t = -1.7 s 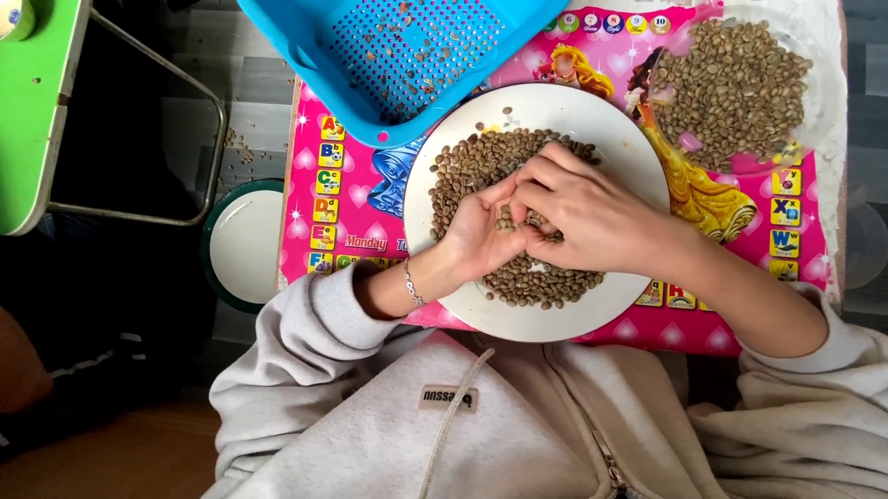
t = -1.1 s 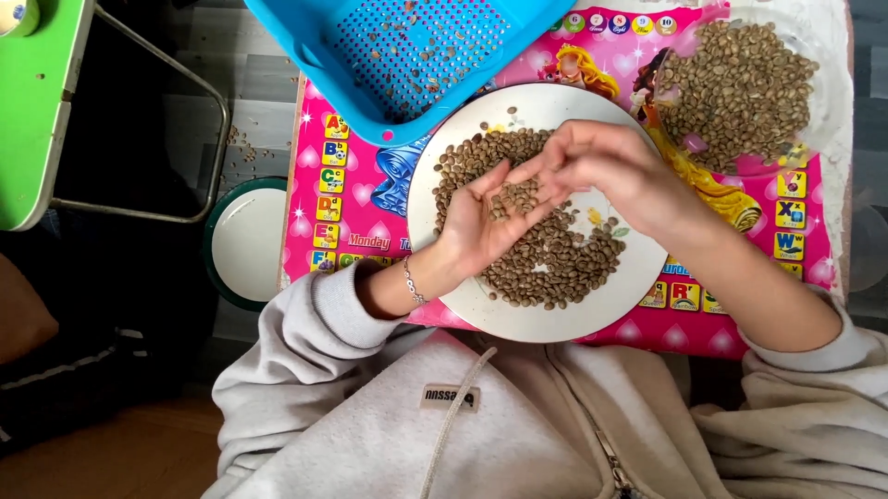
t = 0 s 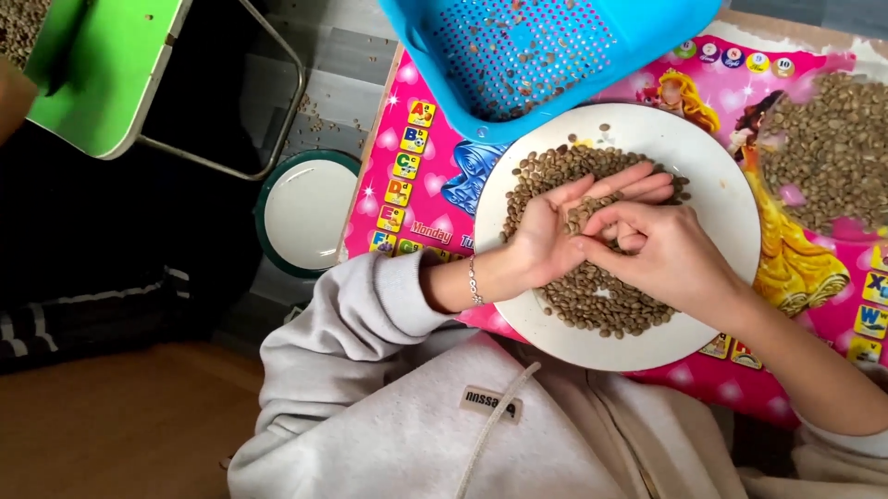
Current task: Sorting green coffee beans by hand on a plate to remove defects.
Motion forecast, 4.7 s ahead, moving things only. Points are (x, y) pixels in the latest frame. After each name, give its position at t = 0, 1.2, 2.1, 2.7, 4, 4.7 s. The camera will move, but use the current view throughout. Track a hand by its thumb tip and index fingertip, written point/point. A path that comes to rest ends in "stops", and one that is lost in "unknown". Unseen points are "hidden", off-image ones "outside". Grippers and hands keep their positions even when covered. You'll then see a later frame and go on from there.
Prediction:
handful of green coffee beans: (586, 216) (583, 200) (584, 198) (577, 218) (586, 228) (585, 229)
left hand: (594, 181)/(651, 169) (579, 166)/(637, 154) (583, 156)/(640, 144) (600, 175)/(655, 168) (600, 190)/(629, 199) (600, 189)/(636, 196)
right hand: (590, 247)/(594, 237) outside (729, 4)/(659, 57) (606, 234)/(594, 215) (631, 231)/(620, 212) (633, 232)/(620, 218)

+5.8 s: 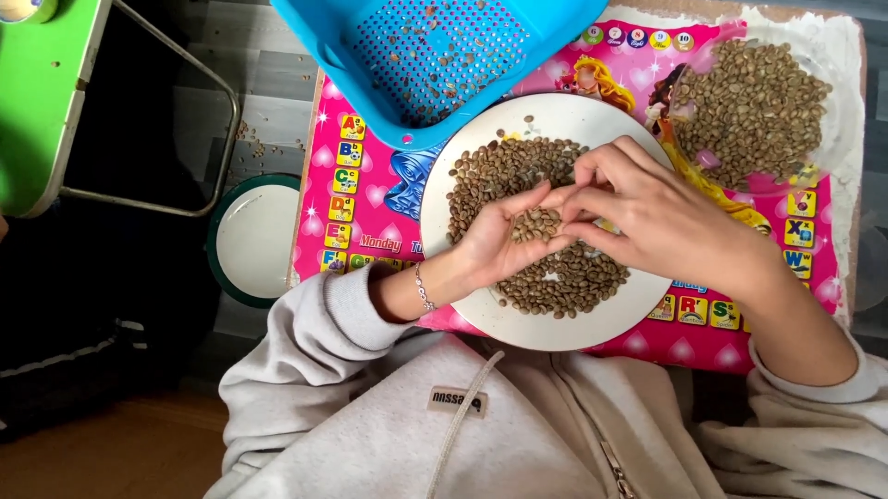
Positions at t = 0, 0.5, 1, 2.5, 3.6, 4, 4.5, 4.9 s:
left hand: (544, 188)/(569, 196) (544, 181)/(573, 192) (536, 176)/(584, 179) (533, 174)/(557, 189) (533, 167)/(593, 168) (532, 168)/(590, 168) (530, 171)/(569, 180) (533, 176)/(554, 185)
right hand: (579, 231)/(574, 217) (579, 224)/(578, 217) (565, 138)/(569, 132) (575, 201)/(552, 193) (521, 54)/(524, 43) (487, 55)/(488, 50) (562, 219)/(552, 209) (541, 220)/(531, 209)

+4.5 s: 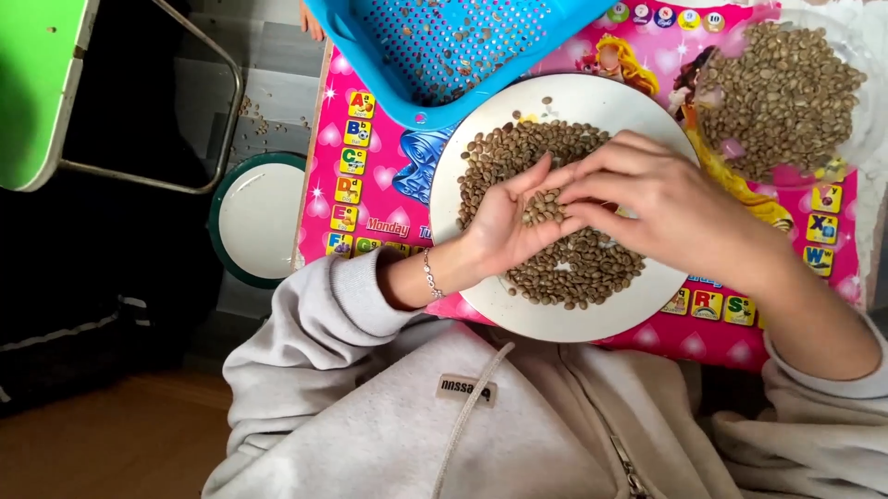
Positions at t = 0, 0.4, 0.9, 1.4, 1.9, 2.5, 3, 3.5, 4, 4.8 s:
left hand: (544, 159)/(584, 168) (547, 164)/(568, 174) (539, 161)/(560, 175) (540, 158)/(588, 170) (541, 164)/(578, 171) (535, 161)/(575, 164) (532, 153)/(586, 151) (537, 153)/(596, 144) (533, 154)/(571, 159) (536, 157)/(567, 175)
right hand: (578, 209)/(567, 198) (556, 209)/(546, 198) (567, 207)/(550, 195) (585, 209)/(579, 197) (578, 203)/(577, 195) (570, 198)/(573, 188) (587, 134)/(584, 125) (499, 23)/(495, 17) (566, 160)/(561, 153) (565, 199)/(564, 194)

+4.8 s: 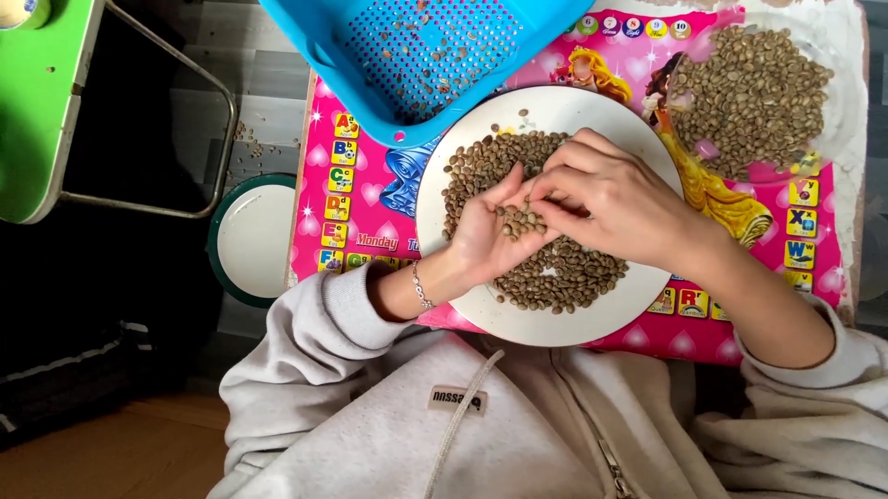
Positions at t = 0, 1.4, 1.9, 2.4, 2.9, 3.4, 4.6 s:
handful of green coffee beans: (520, 222) (509, 221) (506, 225) (503, 227) (523, 218) (529, 224) (512, 226)
left hand: (516, 166)/(547, 183) (528, 168)/(586, 161) (526, 171)/(589, 168) (529, 179)/(585, 173) (527, 174)/(574, 170) (528, 176)/(575, 179) (513, 170)/(547, 186)
right hand: (543, 206)/(542, 201) (517, 247)/(509, 233) (522, 251)/(502, 233) (530, 247)/(514, 233) (571, 217)/(558, 208) (578, 208)/(572, 200) (544, 237)/(534, 225)

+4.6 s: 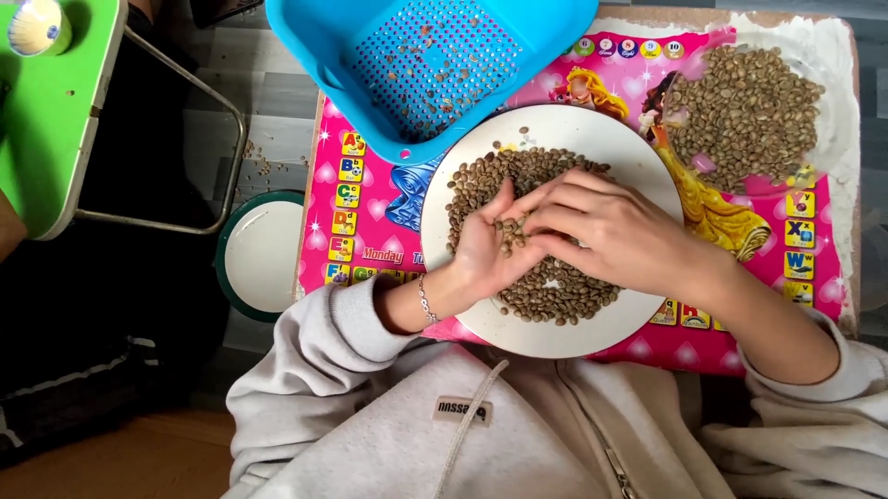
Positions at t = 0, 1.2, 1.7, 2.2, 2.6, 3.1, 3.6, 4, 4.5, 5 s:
left hand: (510, 179)/(543, 194) (521, 180)/(579, 180) (519, 181)/(572, 178) (520, 180)/(573, 180) (519, 180)/(576, 180) (520, 187)/(536, 203) (526, 194)/(549, 206) (528, 190)/(582, 186) (522, 184)/(580, 177) (529, 182)/(584, 178)
right hand: (540, 243)/(530, 231) (584, 216)/(577, 208) (569, 233)/(565, 227) (567, 237)/(563, 231) (568, 239)/(558, 231) (537, 239)/(525, 229) (526, 244)/(513, 235) (514, 254)/(501, 240) (497, 256)/(499, 248) (513, 255)/(513, 246)

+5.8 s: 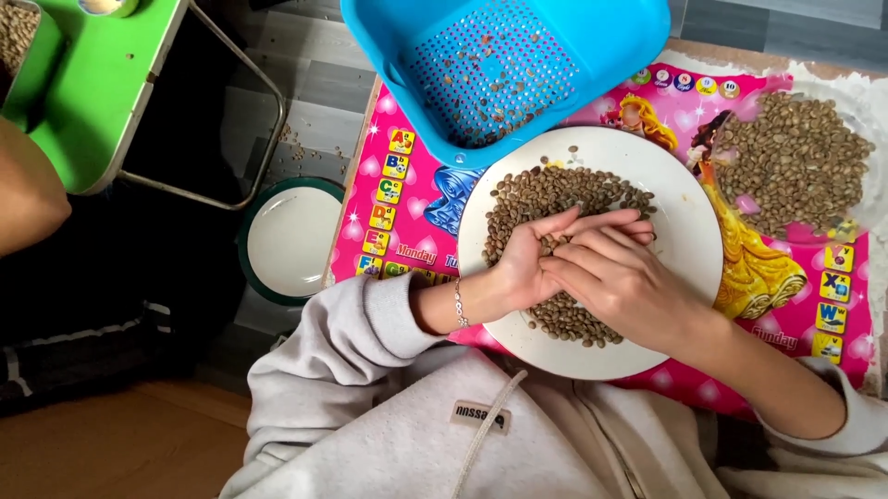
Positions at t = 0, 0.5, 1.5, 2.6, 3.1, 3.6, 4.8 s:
left hand: (589, 199)/(637, 207) (582, 197)/(632, 202) (581, 204)/(628, 204) (637, 309)/(628, 299) (639, 316)/(612, 303) (635, 317)/(602, 308) (570, 318)/(585, 329)
right hand: (550, 272)/(546, 261) (554, 269)/(546, 261) (563, 254)/(558, 249) (576, 257)/(563, 289) (573, 282)/(528, 262) (572, 281)/(529, 266) (659, 192)/(657, 222)

